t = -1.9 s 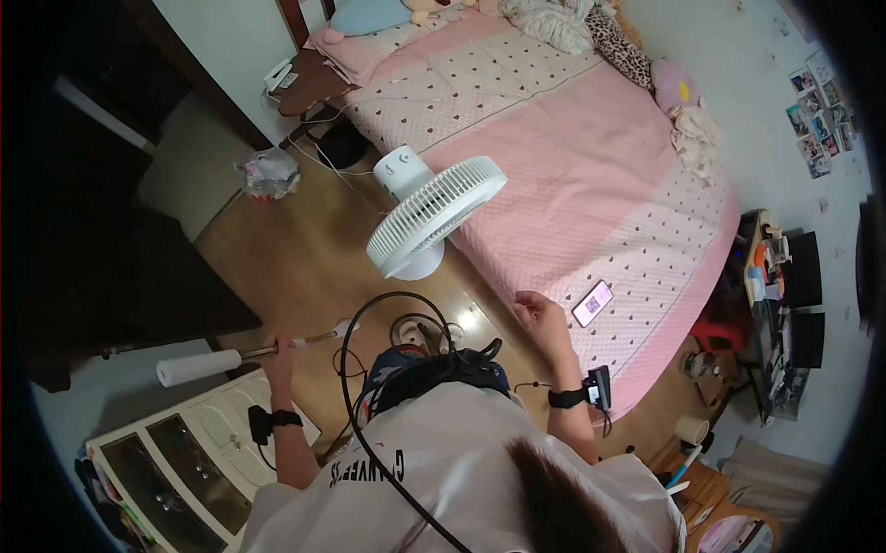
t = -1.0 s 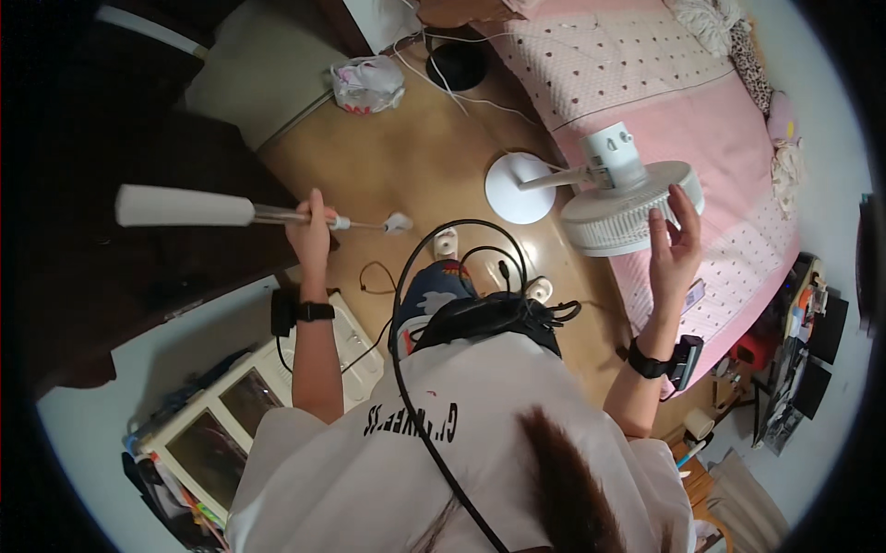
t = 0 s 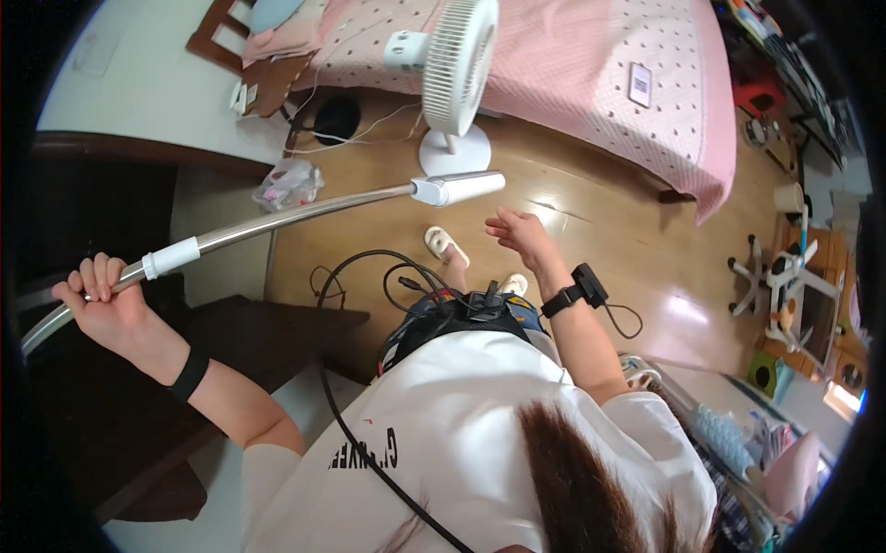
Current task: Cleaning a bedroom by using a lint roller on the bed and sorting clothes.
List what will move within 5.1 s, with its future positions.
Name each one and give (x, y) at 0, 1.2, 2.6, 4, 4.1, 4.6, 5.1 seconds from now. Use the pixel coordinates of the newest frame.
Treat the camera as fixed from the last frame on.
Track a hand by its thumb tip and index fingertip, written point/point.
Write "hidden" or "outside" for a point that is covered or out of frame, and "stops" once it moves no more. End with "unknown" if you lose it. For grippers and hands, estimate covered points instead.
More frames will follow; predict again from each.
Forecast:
long-handled white lint roller: (228, 236) (240, 170) (428, 0) (173, 181) (170, 190) (171, 146) (299, 46)
right hand: (499, 211)/(498, 213) (586, 257)/(591, 194) (666, 231)/(683, 199) (556, 119)/(563, 97) (502, 83)/(524, 58) outside outside

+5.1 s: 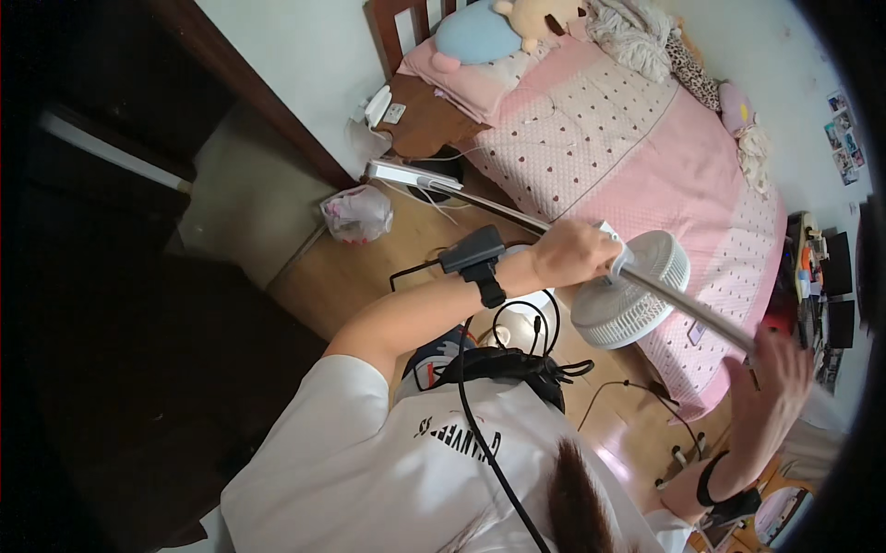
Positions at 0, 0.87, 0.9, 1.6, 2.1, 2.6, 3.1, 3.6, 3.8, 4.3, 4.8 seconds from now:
long-handled white lint roller: (595, 252) (574, 191) (571, 188) (505, 151) (507, 138) (510, 100) (523, 88) (515, 125) (499, 78) (517, 143) (581, 59)
long blue plush pillow: (475, 35) (475, 35) (473, 32) (490, 2) (496, 3) outside outside outside outside outside (477, 28)
left hand: (608, 266)/(606, 256) (466, 67)/(460, 68) (456, 59)/(452, 65) outside outside outside outside outside outside outside (433, 26)/(436, 26)
right hand: (743, 355)/(780, 322) (545, 284)/(554, 281) (539, 275)/(549, 274) (499, 204)/(513, 207) (506, 187)/(519, 186) (508, 137)/(520, 138) (521, 127)/(533, 127) (513, 181)/(526, 174) (503, 125)/(514, 116) (511, 216)/(529, 206) (573, 89)/(583, 91)

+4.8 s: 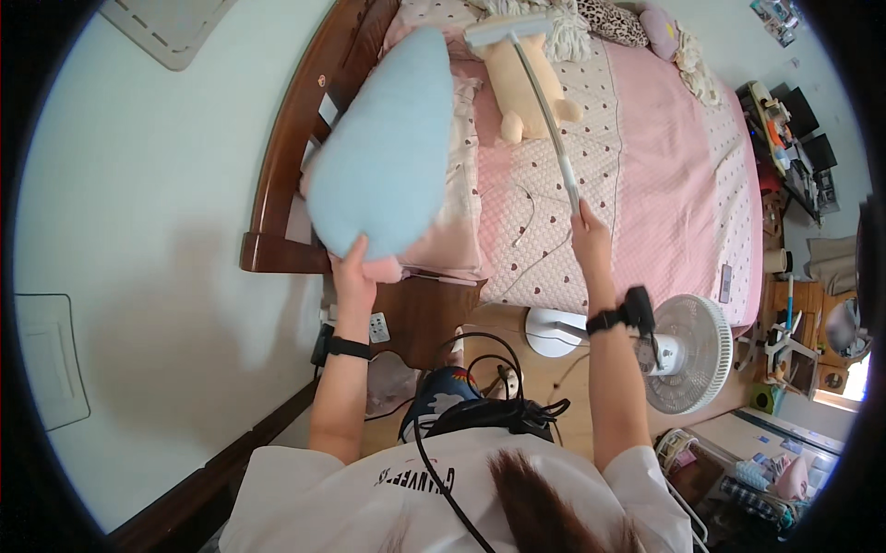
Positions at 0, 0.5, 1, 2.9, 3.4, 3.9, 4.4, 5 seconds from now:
long-handled white lint roller: (561, 152) (596, 302) (601, 305) (596, 285) (598, 287) (557, 209) (603, 298) (591, 294)
long blue plush pillow: (385, 152) (391, 161) (430, 105) stops
cream plush dog with brown ears: (523, 83) (523, 83) (523, 83) (531, 76) (410, 63) (378, 132) (410, 104) (410, 104)
pink pillow with heart pattern: (450, 194) (450, 194) (450, 194) (450, 194) (450, 194) (450, 194) (450, 194) (456, 160)
left hand: (358, 237)/(352, 218) (370, 265)/(335, 261) (502, 157)/(459, 134) (526, 85)/(516, 74) (325, 60)/(324, 53) (311, 205)/(309, 199) (426, 202)/(428, 192) (444, 217)/(447, 204)
right hand: (578, 216)/(584, 201) (603, 417)/(610, 401) (600, 394)/(606, 378) (621, 370)/(625, 355) (621, 380)/(626, 360) (586, 292)/(590, 273) (639, 394)/(645, 370) (621, 389)/(627, 369)

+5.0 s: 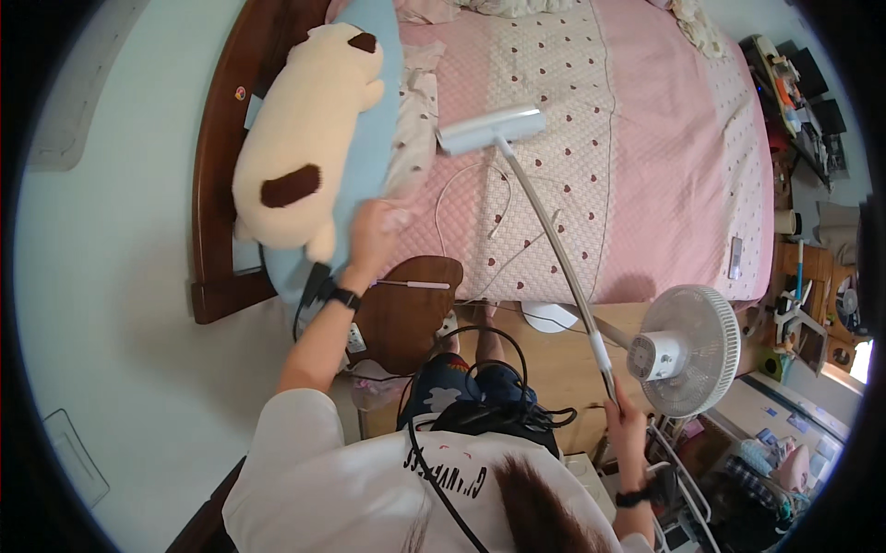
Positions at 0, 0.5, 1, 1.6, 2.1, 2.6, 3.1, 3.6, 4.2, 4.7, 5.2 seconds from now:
long-handled white lint roller: (577, 293) (528, 181) (574, 330) (519, 260) (524, 254) (570, 362) (504, 223) (628, 289) (550, 166) (574, 349) (621, 257)
pink pillow with heart pattern: (408, 145) (349, 157) (349, 154) (341, 161) (343, 162) (346, 161) (354, 155) (425, 176) (431, 199) stops
left hand: (396, 220)/(397, 206) (307, 196)/(293, 184) (305, 196)/(291, 180) (305, 193)/(288, 174) (306, 190)/(291, 169) (305, 193)/(290, 171) (312, 197)/(300, 182) (429, 268)/(436, 239) (372, 196)/(398, 204) (379, 233)/(394, 229) (343, 269)/(361, 260)
right hand: (610, 403)/(619, 380) (553, 257)/(559, 234) (617, 449)/(626, 423) (577, 367)/(580, 342) (573, 345)/(576, 318) (626, 466)/(633, 439) (551, 297)/(555, 277) (630, 399)/(639, 378) (568, 234)/(572, 221) (581, 449)/(591, 433) (609, 330)/(614, 316)

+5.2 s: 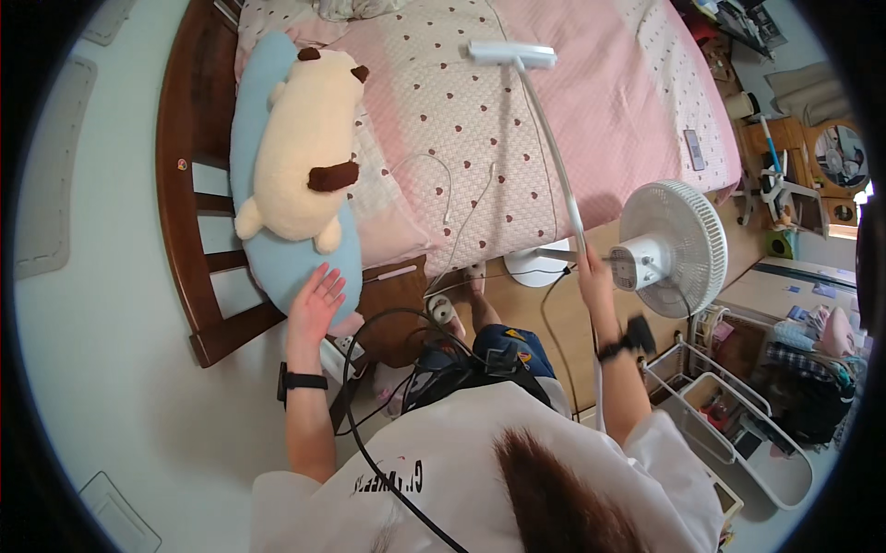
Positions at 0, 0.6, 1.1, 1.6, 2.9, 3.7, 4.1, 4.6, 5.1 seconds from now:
long-handled white lint roller: (566, 182) (556, 148) (562, 186) (579, 359) (604, 328) (572, 325) (592, 389) (582, 365) (579, 309)
white charging cables: (458, 207) (458, 207) (458, 207) (458, 207) (471, 253) (233, 276) (179, 293) (239, 257) (318, 287)
left hand: (312, 277)/(327, 265) (320, 302)/(331, 294) (316, 310)/(324, 301) (422, 272)/(424, 262) (475, 278)/(476, 278) (216, 279)/(213, 270) (161, 284)/(161, 283) (210, 262)/(197, 254) (283, 296)/(268, 278)
right hand: (580, 255)/(583, 241) (570, 207)/(569, 193) (580, 260)/(581, 245) (591, 463)/(598, 447) (614, 417)/(621, 399) (609, 397)/(614, 377) (627, 473)/(632, 461) (609, 446)/(612, 433) (607, 379)/(608, 367)

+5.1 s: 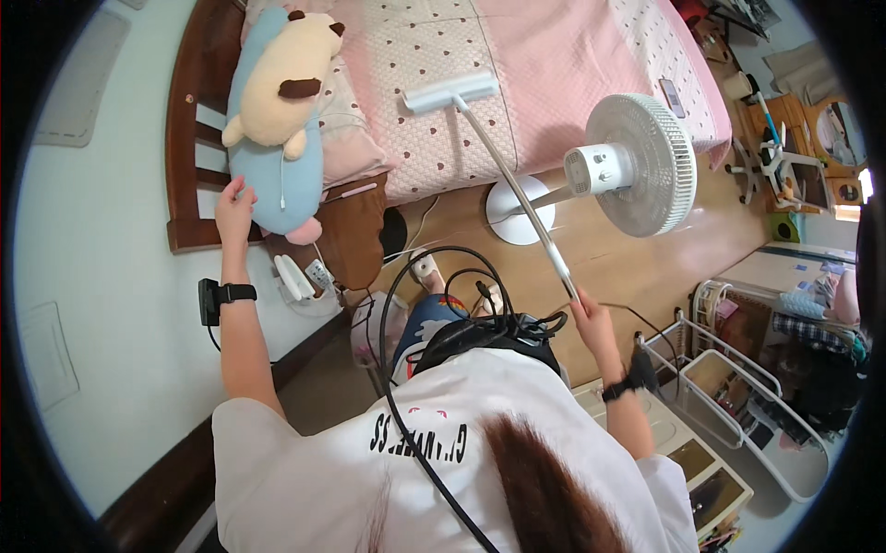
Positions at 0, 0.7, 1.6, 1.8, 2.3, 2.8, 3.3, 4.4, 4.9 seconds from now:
long-handled white lint roller: (537, 224) (570, 262) (696, 313) (724, 302) (749, 255) (722, 126) (740, 97) (725, 88) outside
left hand: (249, 188)/(240, 177) (455, 147)/(462, 143) (738, 300)/(736, 288) (745, 281)/(741, 274) (739, 217)/(739, 220) (660, 95)/(656, 96) (733, 95)/(734, 106) (722, 83)/(724, 91) (653, 2)/(644, 10)
right hand: (574, 304)/(577, 293) (605, 369)/(612, 369) (637, 405)/(637, 418) (678, 426)/(682, 426) (798, 416)/(798, 424) (811, 223)/(806, 214) (847, 176)/(845, 173) (834, 176)/(831, 178) (744, 73)/(741, 69)

